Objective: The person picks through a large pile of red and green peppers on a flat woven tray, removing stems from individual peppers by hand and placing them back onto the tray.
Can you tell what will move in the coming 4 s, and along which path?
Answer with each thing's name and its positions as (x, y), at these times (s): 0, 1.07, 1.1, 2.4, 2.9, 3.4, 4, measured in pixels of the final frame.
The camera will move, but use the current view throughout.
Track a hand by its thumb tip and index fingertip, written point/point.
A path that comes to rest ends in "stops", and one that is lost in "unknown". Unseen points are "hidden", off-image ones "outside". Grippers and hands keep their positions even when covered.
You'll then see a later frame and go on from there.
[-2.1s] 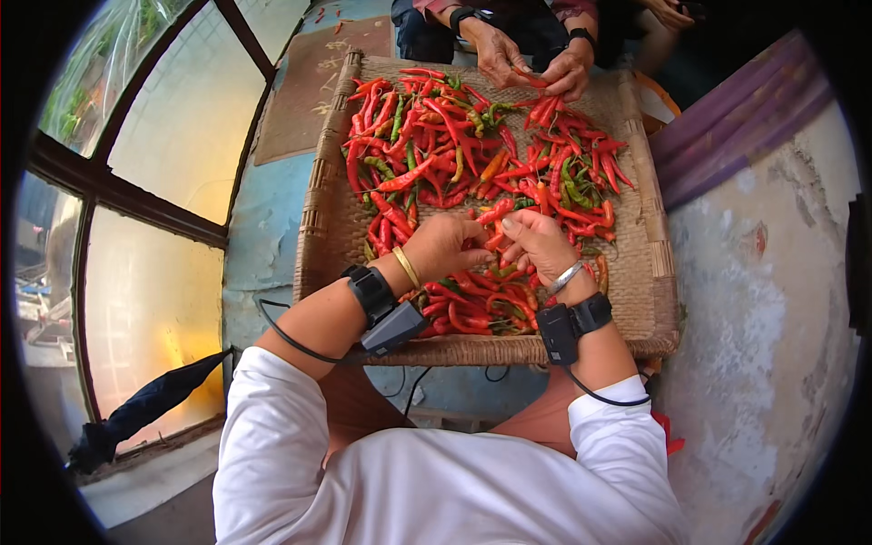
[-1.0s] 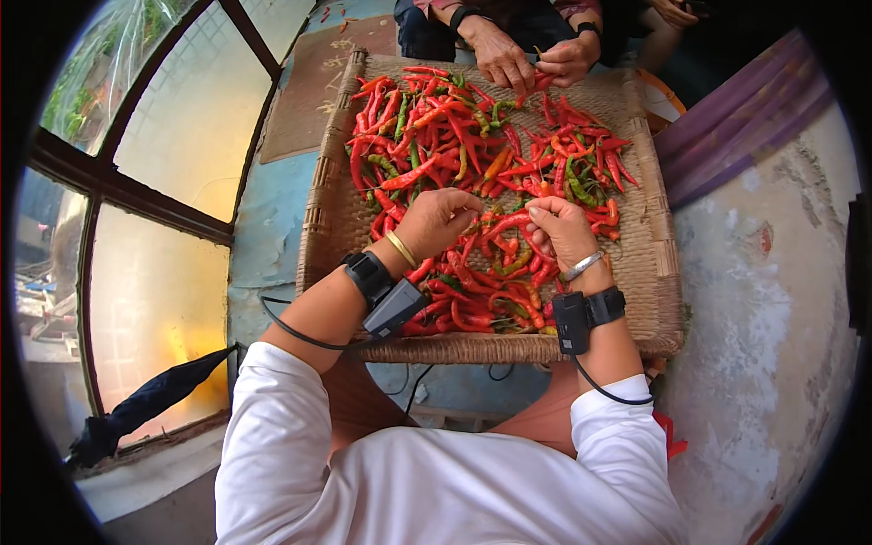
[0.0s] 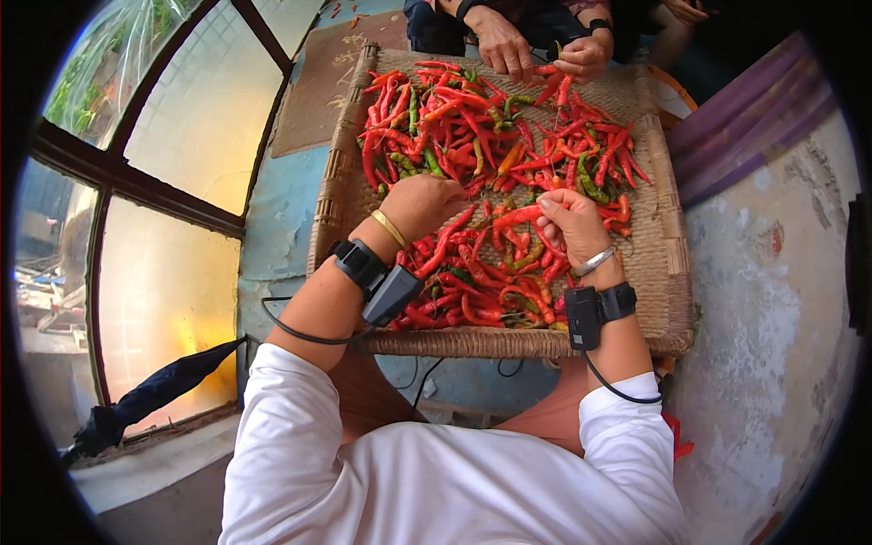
long red pepper: hidden hidden hidden (498, 210) (587, 162) (599, 152) (599, 152)
thick red pepper: hidden hidden hidden (474, 186) (469, 177) (516, 216) (516, 220)
left hand: (462, 206)/(455, 200) (444, 219)/(444, 216) (444, 211)/(442, 208) (459, 187)/(469, 173) (465, 205)/(452, 196) (499, 248)/(490, 232) (439, 170)/(407, 128)
right hand: (544, 198)/(540, 200) (569, 186)/(560, 178) (568, 186)/(559, 179) (516, 217)/(507, 218) (628, 176)/(611, 160) (516, 214)/(513, 227) (520, 210)/(517, 222)

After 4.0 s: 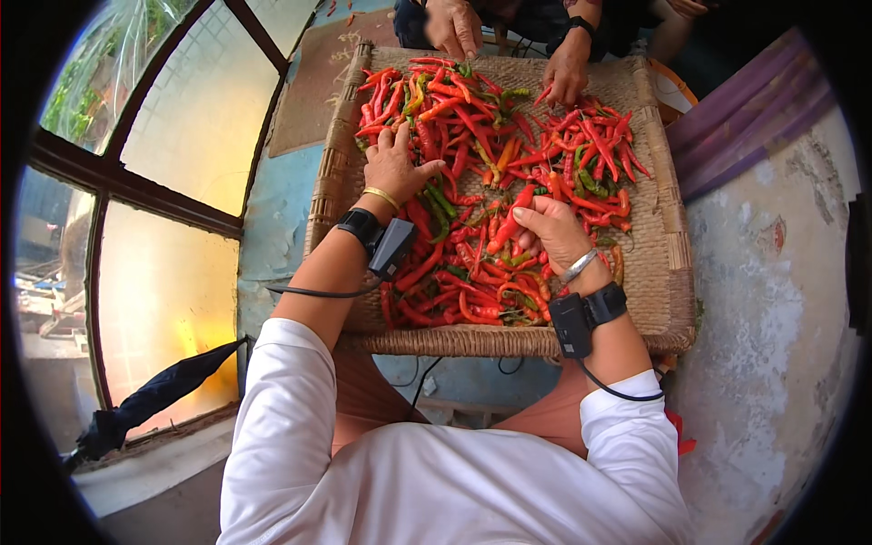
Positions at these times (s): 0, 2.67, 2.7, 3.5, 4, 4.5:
bent red pepper: hidden hidden hidden (451, 205) (546, 177) hidden
left hand: (437, 166)/(404, 124) (440, 212)/(437, 201) (440, 208)/(435, 196) (441, 213)/(447, 206) (423, 210)/(416, 196) (428, 241)/(424, 235)
right hand: (518, 206)/(515, 218) (459, 228)/(459, 210) (460, 224)/(462, 211) (537, 164)/(529, 156) (544, 172)/(539, 175) (467, 230)/(457, 212)

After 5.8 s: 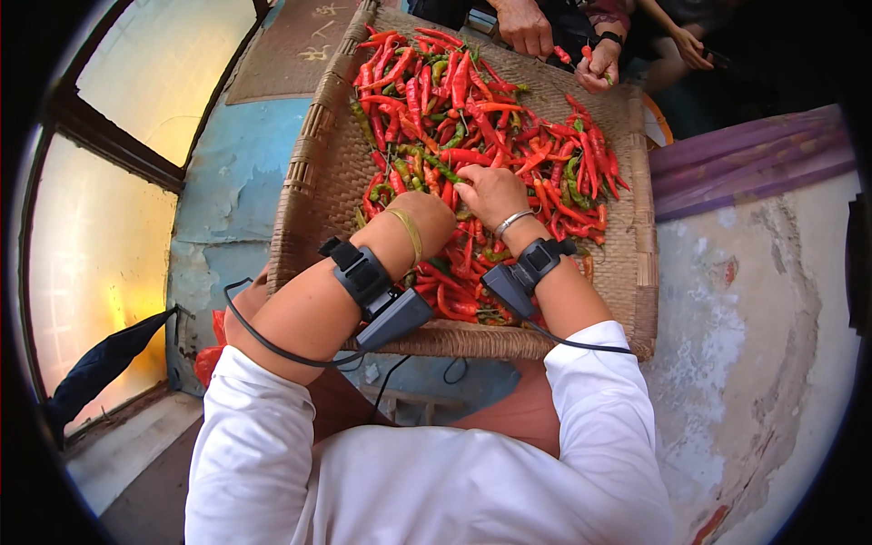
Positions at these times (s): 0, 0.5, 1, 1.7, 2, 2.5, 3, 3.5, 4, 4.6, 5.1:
thick tapered red pepper: (466, 157) (466, 157) (466, 157) (596, 145) hidden hidden hidden hidden hidden hidden hidden
slender red pepper: hidden hidden hidden hidden hidden hidden hidden (483, 144) (543, 144) hidden hidden
orange pepper: hidden hidden hidden hidden hidden hidden hidden hidden (497, 179) (476, 191) (518, 170)
left hand: (430, 236)/(430, 236) (439, 245)/(435, 246) (438, 246)/(437, 240) (437, 245)/(435, 243) (438, 243)/(434, 242) (438, 247)/(438, 236) (438, 242)/(435, 239) (437, 250)/(436, 235) (438, 243)/(435, 239) (437, 253)/(437, 235) (440, 244)/(435, 238)
right hand: (457, 185)/(463, 179) (471, 199)/(466, 187) (488, 160)/(497, 144) (603, 141)/(592, 139) (519, 152)/(527, 141) (493, 159)/(498, 164) (571, 142)/(564, 136) (474, 185)/(487, 176) (563, 135)/(550, 142) (479, 189)/(487, 182) (524, 153)/(521, 148)

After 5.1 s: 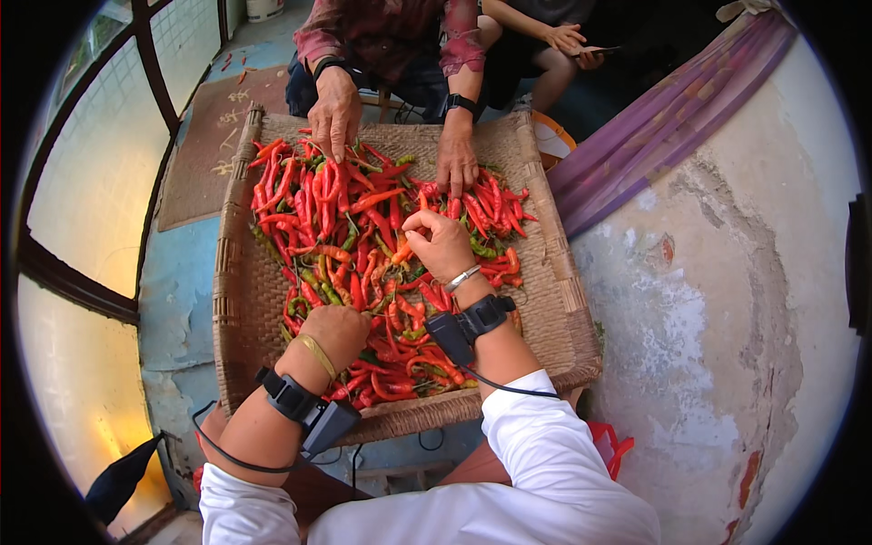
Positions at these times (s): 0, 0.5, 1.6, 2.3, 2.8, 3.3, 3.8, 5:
orange pepper: (403, 252) (382, 280) hidden hidden hidden hidden hidden hidden
curved orange-red pepper: hidden hidden hidden (434, 273) (478, 219) (430, 256) (423, 263) hidden
left hand: (361, 337)/(356, 331) (374, 304)/(357, 295) (360, 327)/(350, 321) (358, 326)/(350, 321) (344, 290)/(345, 262) (362, 285)/(360, 251) (381, 298)/(379, 283) (362, 319)/(371, 308)
right hand: (412, 229)/(409, 226) (389, 254)/(380, 250) (431, 221)/(437, 231) (439, 282)/(449, 272) (489, 207)/(485, 212) (444, 249)/(437, 250) (438, 247)/(435, 254) (417, 327)/(413, 302)

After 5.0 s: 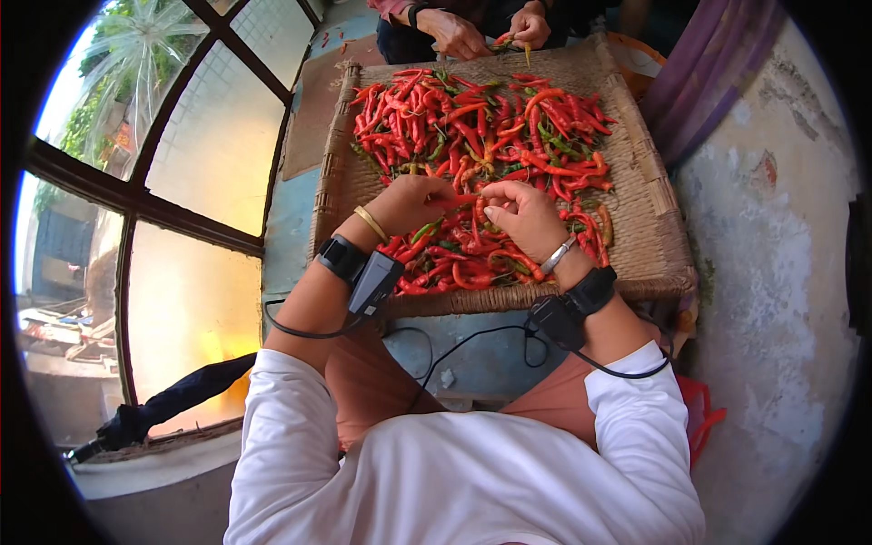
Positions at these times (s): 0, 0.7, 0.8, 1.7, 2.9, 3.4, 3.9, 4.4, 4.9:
tapered red pepper: (459, 200) (561, 122) (574, 117) hidden hidden hidden hidden hidden hidden
slender bright green pepper: hidden hidden hidden hidden (445, 216) (480, 207) (565, 129) (570, 143) (570, 143)
left hand: (441, 210)/(451, 201) (444, 200)/(449, 191) (447, 195)/(451, 187) (450, 247)/(437, 234) (424, 226)/(416, 218) (456, 222)/(457, 211) (404, 218)/(408, 193) (404, 220)/(409, 213) (436, 200)/(433, 193)
right hand: (488, 212)/(486, 190) (576, 138)/(581, 130) (569, 142)/(585, 113) (552, 143)/(543, 143) (523, 160)/(514, 158) (482, 209)/(476, 204) (575, 140)/(583, 137) (526, 160)/(516, 158) (497, 187)/(492, 182)

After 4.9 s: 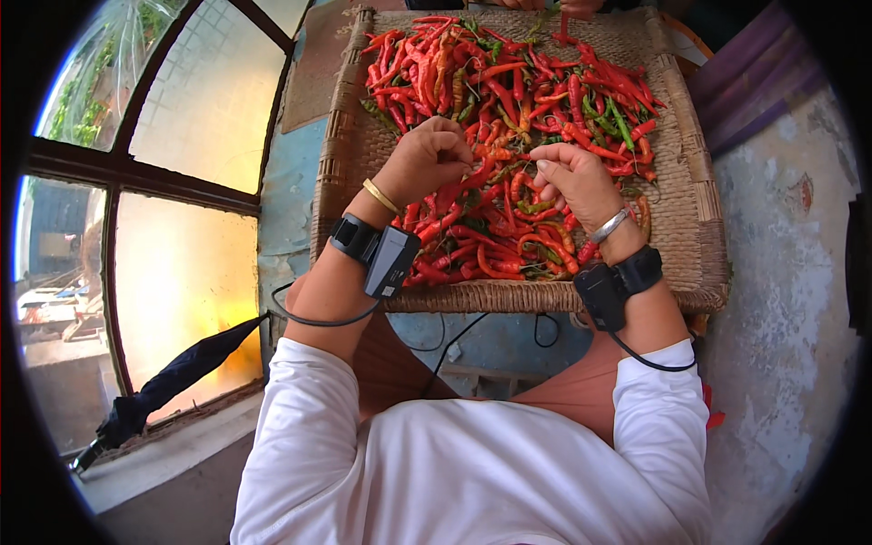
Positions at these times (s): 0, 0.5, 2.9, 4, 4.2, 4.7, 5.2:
long red pepper: (467, 183) (500, 188) hidden hidden hidden hidden hidden
left hand: (465, 171)/(463, 163) (506, 172)/(513, 149) (509, 181)/(499, 181) (514, 210)/(523, 162) (511, 207)/(506, 163) (493, 212)/(488, 201) (516, 187)/(517, 180)
right hand: (541, 165)/(533, 156) (513, 191)/(507, 176) (539, 161)/(538, 174) (513, 196)/(510, 193) (546, 169)/(542, 170) (550, 170)/(543, 160) (520, 203)/(516, 182)

